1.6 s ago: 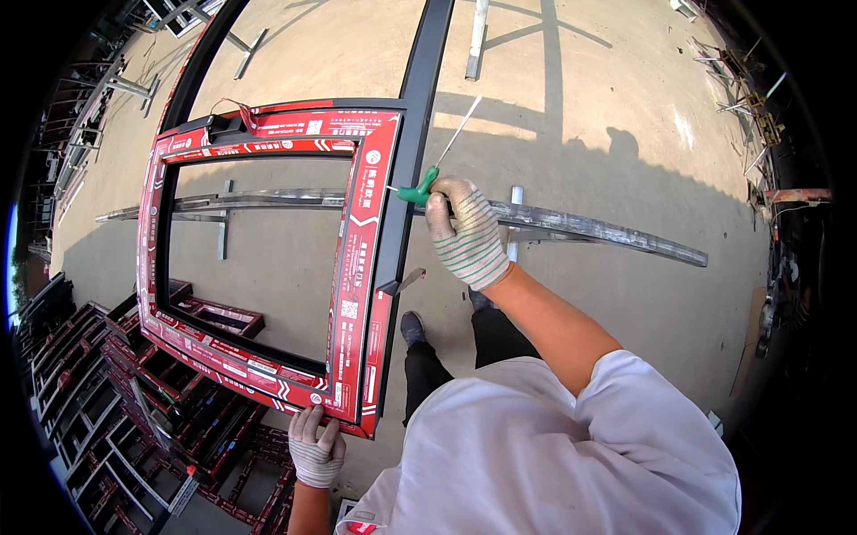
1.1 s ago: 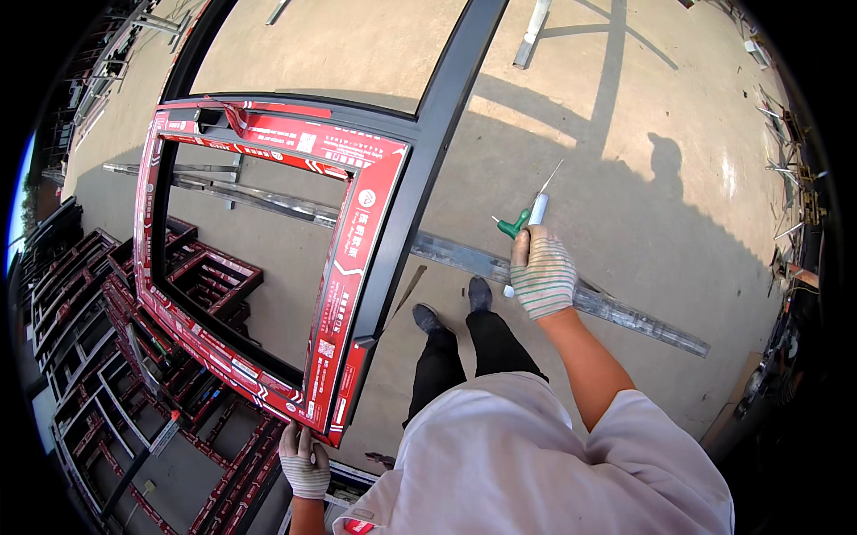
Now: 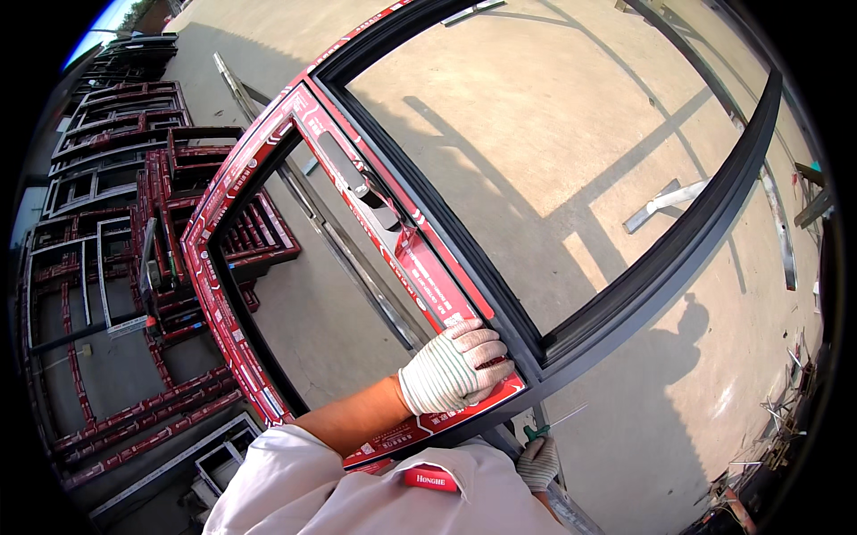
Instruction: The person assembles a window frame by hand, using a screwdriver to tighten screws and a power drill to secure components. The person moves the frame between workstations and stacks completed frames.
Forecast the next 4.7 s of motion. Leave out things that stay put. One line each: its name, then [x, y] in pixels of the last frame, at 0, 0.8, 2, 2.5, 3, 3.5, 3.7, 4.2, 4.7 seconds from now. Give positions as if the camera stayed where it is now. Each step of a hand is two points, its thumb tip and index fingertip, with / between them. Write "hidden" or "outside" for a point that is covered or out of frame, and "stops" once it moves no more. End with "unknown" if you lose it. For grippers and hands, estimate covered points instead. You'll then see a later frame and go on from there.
red-taped window sash with handle: [328, 288] [372, 303] [406, 325] [377, 295] [314, 266] [307, 264] [311, 266] [315, 277] [317, 287]
left hand: [490, 381]/[512, 368] [444, 310]/[466, 292] [488, 346]/[511, 329] [498, 379]/[515, 369] [486, 347]/[497, 331] [454, 297]/[463, 281] [450, 288]/[459, 273] [438, 274]/[451, 261] [439, 278]/[454, 259]

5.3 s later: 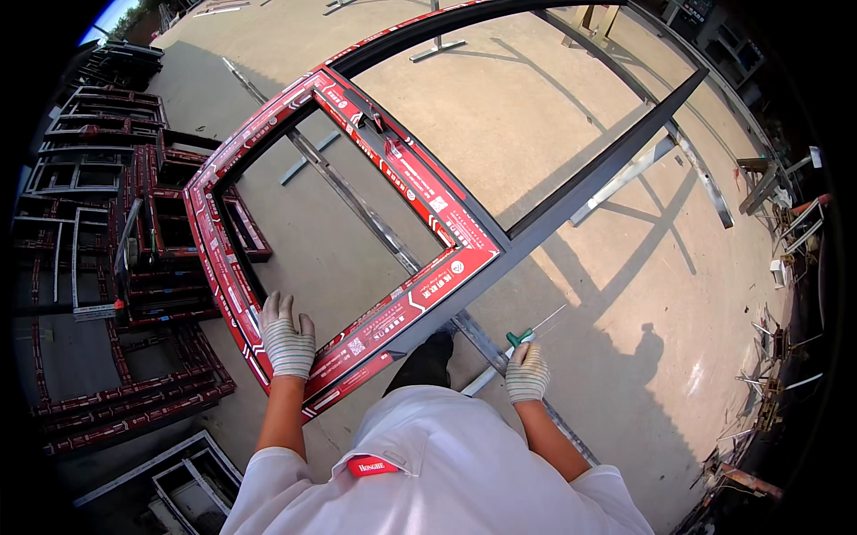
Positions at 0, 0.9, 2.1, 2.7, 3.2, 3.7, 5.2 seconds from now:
green T-handle screwdriver: [526, 334] [531, 324] [514, 215] [468, 206] [460, 208] [457, 209] hidden
red-taped window sash with handle: [332, 227] [332, 229] [347, 240] [329, 226] stops
large dark gray outer window frame: [422, 150] [441, 156] [469, 134] [436, 129] [428, 128] [427, 136] [413, 153]
left hand: [299, 318]/[287, 297] [278, 338]/[243, 327] [278, 358]/[263, 340] [291, 391]/[279, 374] [289, 390]/[279, 373] [288, 390]/[277, 373] [292, 398]/[282, 382]
right hand: [522, 345]/[525, 348] [529, 331]/[532, 336] [506, 227]/[513, 229] [469, 212]/[474, 212] [464, 215]/[466, 212] [460, 216]/[463, 215] unknown

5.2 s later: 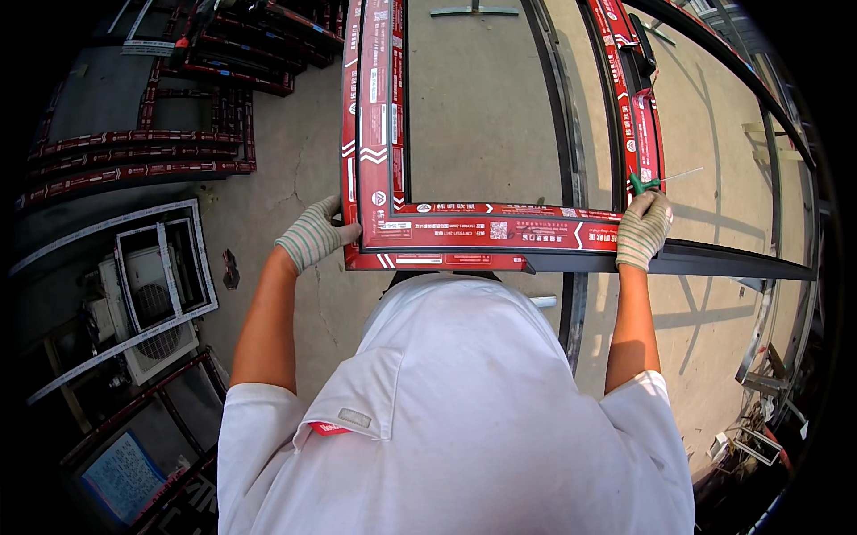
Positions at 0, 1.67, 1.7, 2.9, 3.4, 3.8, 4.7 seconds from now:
green T-handle screwdriver: hidden [647, 184] [640, 185] [209, 211] [181, 141] [197, 79] outside
red-taped window sash with handle: [512, 94] [501, 83] [503, 82] [512, 59] stops
large dark gray outer window frame: [659, 120] [654, 91] [653, 92] [660, 75] stops
left hand: [360, 227]/[353, 201] [367, 230]/[361, 199] [367, 229]/[362, 198] [198, 217]/[223, 211] [187, 151]/[195, 151] [191, 97]/[200, 98] [186, 48]/[184, 47]

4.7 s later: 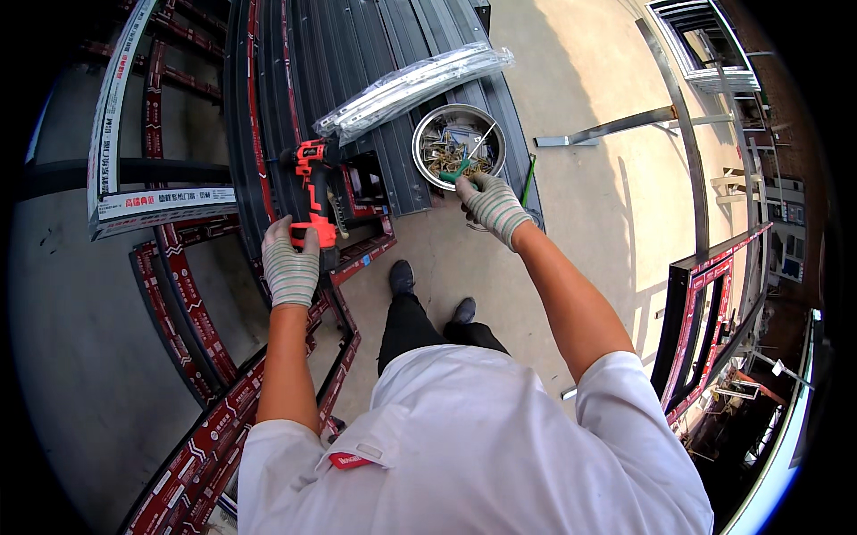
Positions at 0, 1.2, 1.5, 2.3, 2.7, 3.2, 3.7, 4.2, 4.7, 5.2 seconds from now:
green T-handle screwdriver: [463, 166] [447, 150] [447, 150] hidden hidden hidden hidden hidden hidden hidden
red and black cordless drill: [313, 194] [307, 222] [375, 267] [617, 458] [577, 485] [568, 494] [591, 490] [602, 482] [616, 481] [622, 476]
red-taped window sash with handle: [699, 334] [699, 334] [699, 334] [699, 334] [699, 334] [685, 359] [686, 357] [677, 358] [677, 350] [671, 351]
large dark gray outer window frame: [734, 314] [734, 314] [734, 314] [734, 314] [734, 314] [719, 345] [722, 353] [713, 343] stops
left hand: [310, 232]/[287, 218] [321, 238]/[309, 231] [383, 293]/[360, 268] [595, 457]/[608, 452] [647, 424]/[654, 423] [659, 402]/[664, 395] [657, 394]/[657, 389] [711, 338]/[718, 325] [723, 313]/[726, 302] [721, 315]/[721, 297]
right hand: [456, 179]/[455, 192] [481, 302]/[481, 293] [498, 346]/[494, 329] [612, 452]/[616, 442] [575, 475]/[577, 475] [568, 488]/[567, 488] [590, 485]/[589, 486] [598, 477]/[598, 477] [610, 477]/[613, 476] [615, 473]/[616, 473]

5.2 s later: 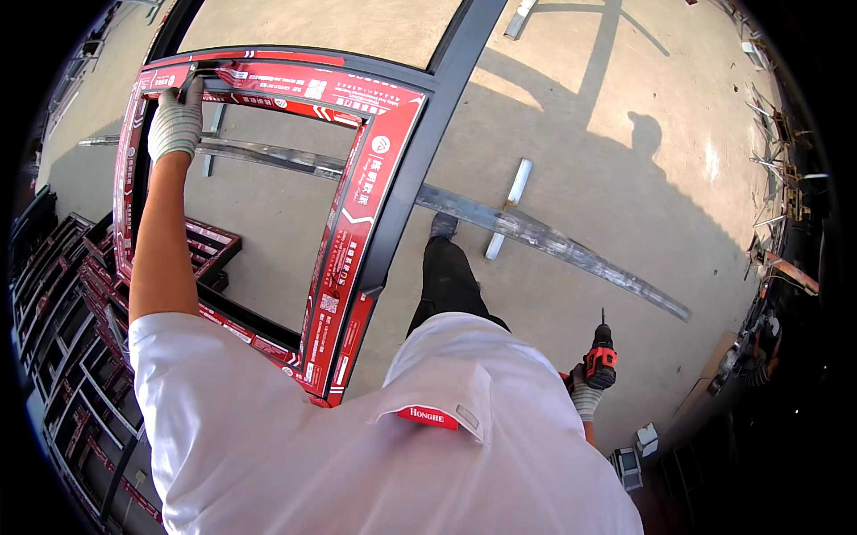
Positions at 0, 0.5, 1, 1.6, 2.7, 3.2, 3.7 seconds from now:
red and black cordless drill: [593, 368] [579, 359] [610, 373] [579, 39] hidden hidden hidden
red-taped window sash with handle: [254, 214] [244, 204] [239, 196] [251, 193] [220, 284] [222, 363] [235, 377]
left hand: [199, 79]/[176, 94] [346, 166]/[347, 174] [349, 99]/[362, 127] [359, 103]/[373, 132] [51, 210]/[74, 148] unknown
right hand: [578, 365]/[583, 362] [561, 360]/[566, 358] [593, 370]/[598, 360] [530, 29]/[545, 9] unknown

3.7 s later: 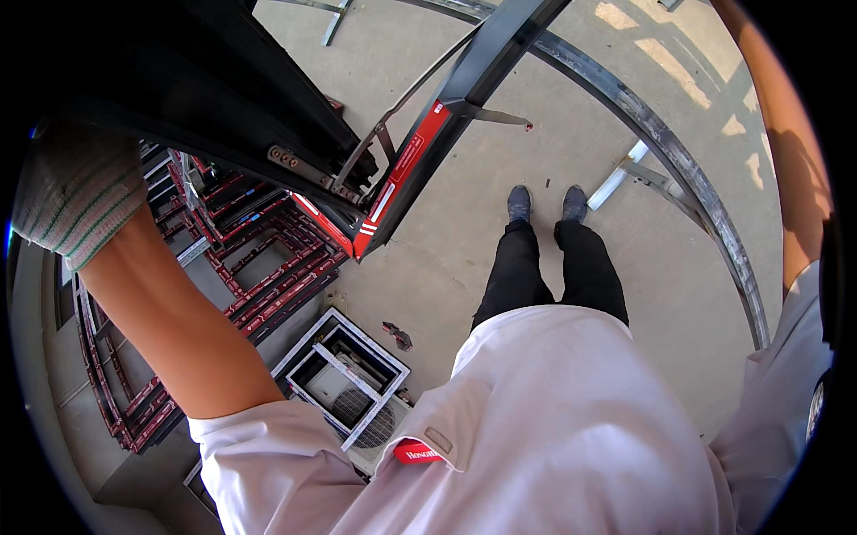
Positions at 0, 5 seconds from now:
red-taped window sash with handle: [228, 87] [248, 157]

